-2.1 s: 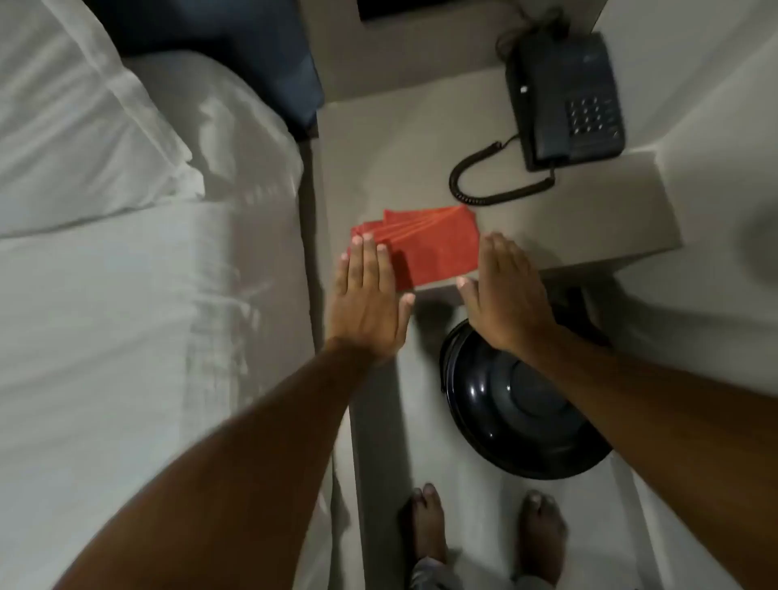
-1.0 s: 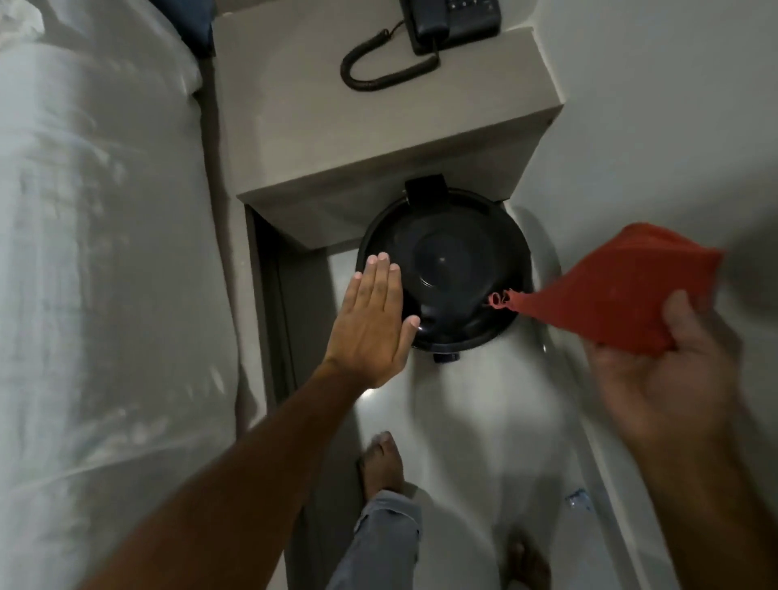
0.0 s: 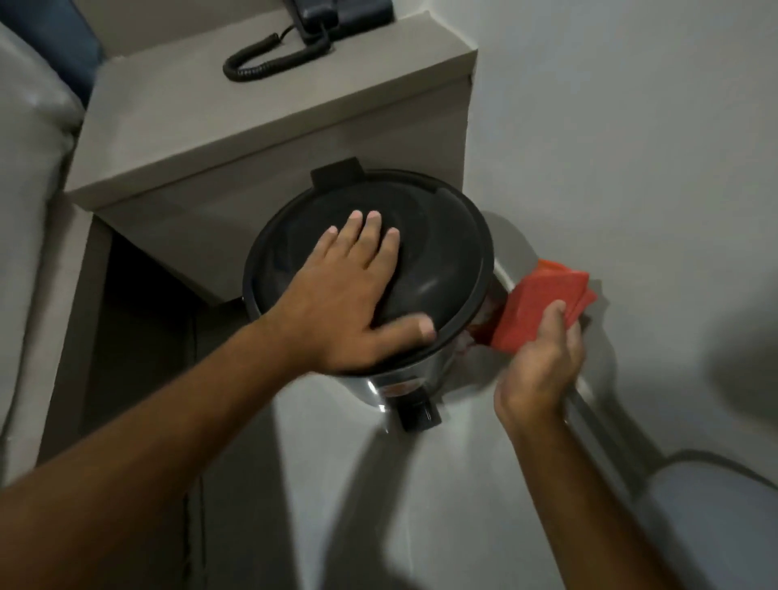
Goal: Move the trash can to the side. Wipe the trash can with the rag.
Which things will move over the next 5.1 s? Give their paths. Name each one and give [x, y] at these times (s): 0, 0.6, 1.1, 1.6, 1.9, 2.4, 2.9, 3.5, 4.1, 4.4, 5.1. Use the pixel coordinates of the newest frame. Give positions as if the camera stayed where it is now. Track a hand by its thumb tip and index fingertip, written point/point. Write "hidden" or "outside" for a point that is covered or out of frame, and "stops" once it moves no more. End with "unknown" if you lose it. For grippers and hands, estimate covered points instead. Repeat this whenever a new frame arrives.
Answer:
red rag: [540, 307] [563, 269] [484, 275] [367, 264] [329, 286] [418, 367] [333, 289] [382, 291] [449, 313] [392, 358] [448, 325]
black pedal trash can: [374, 282] [369, 310] [354, 345] [345, 362] [325, 361] [319, 352] [324, 361] [347, 353] [354, 320] [296, 298] [290, 302]
left hand: [434, 315]/[391, 227] [330, 356]/[320, 222] [276, 358]/[285, 259] [294, 332]/[310, 247] [269, 335]/[261, 242] [264, 318]/[248, 225] [252, 328]/[242, 235] [311, 317]/[283, 225] [443, 218]/[412, 207] [428, 245]/[394, 227] [371, 345]/[373, 230]
right hand: [557, 305]/[550, 289] [568, 267]/[557, 244] [495, 269]/[471, 243] [323, 281]/[333, 223] [335, 235]/[325, 252] [406, 335]/[414, 317] [305, 246]/[330, 229] [384, 251]/[368, 241] [441, 300]/[457, 267] [408, 331]/[400, 317] [449, 310]/[453, 288]

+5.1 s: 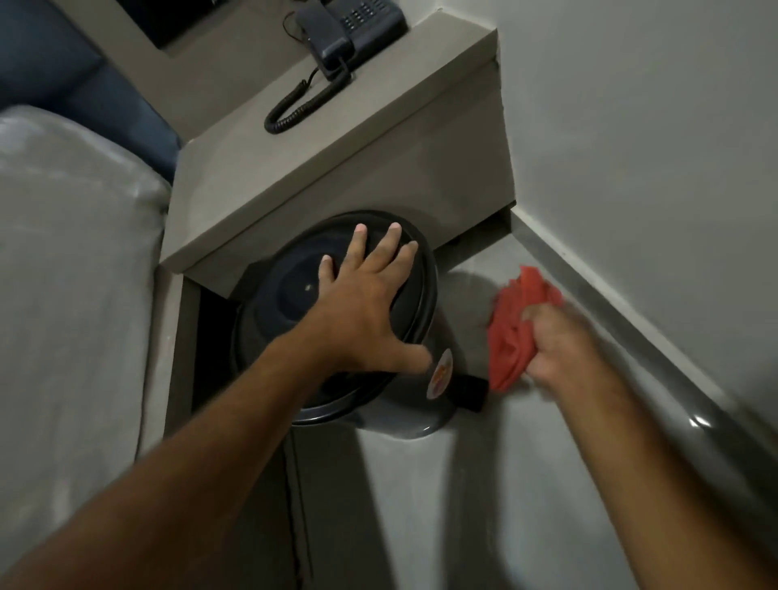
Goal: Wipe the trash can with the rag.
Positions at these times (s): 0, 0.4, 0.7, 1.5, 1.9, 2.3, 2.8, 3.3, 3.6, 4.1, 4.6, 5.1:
red rag: [517, 326] [535, 317] [534, 323] [466, 286] [476, 282] [473, 256] [533, 248] [537, 316] [414, 368] [384, 283] [502, 279] [457, 365]
black pedal trash can: [346, 326] [395, 307] [390, 301] [445, 356] [446, 338] [447, 330] [438, 337] [413, 359] [414, 357] [410, 354] [419, 335] [335, 372]
left hand: [426, 360]/[414, 241] [484, 248]/[435, 206] [410, 383]/[387, 264] [341, 338]/[321, 378] [366, 408]/[333, 294] [360, 359]/[332, 272] [336, 358]/[331, 303] [322, 350]/[314, 338] [318, 359]/[309, 344] [309, 363]/[306, 327] [359, 339]/[359, 309] [408, 380]/[400, 379]
right hand: [516, 308]/[518, 284] [529, 324]/[533, 282] [535, 308]/[540, 276] [463, 312]/[462, 272] [485, 286]/[479, 250] [442, 283]/[450, 237] [516, 279]/[524, 251] [497, 378]/[512, 339] [410, 435]/[398, 397] [358, 330]/[343, 289] [499, 274]/[482, 259] [465, 323]/[443, 305]

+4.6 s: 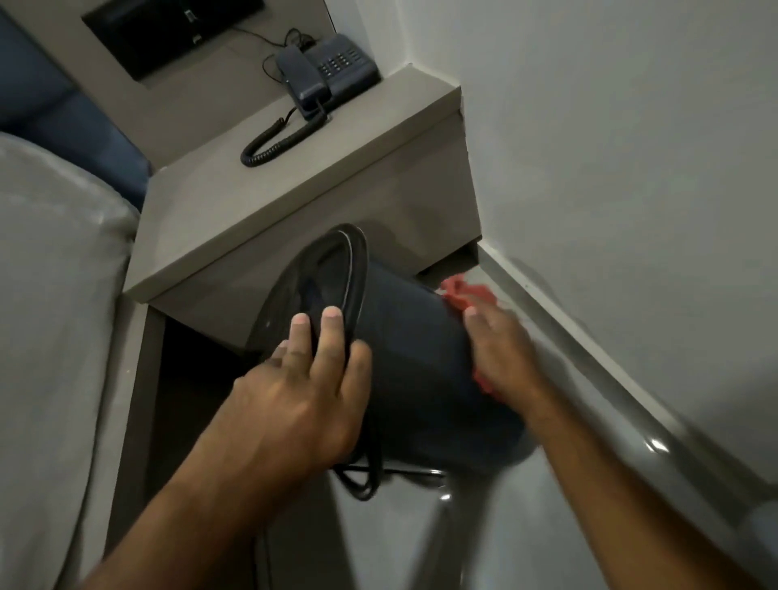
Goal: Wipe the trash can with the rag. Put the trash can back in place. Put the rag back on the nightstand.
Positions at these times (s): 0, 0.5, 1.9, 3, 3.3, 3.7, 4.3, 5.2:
red rag: [469, 310] [428, 394] [424, 350] hidden hidden hidden hidden [83, 77]
black pedal trash can: [391, 365] [306, 404] [316, 357] [366, 406] stops
left hand: [332, 371]/[332, 341] [379, 412]/[371, 410] [359, 379]/[320, 322] unknown
right hand: [467, 306]/[451, 290] [435, 353]/[414, 335] [404, 343]/[398, 323] unknown

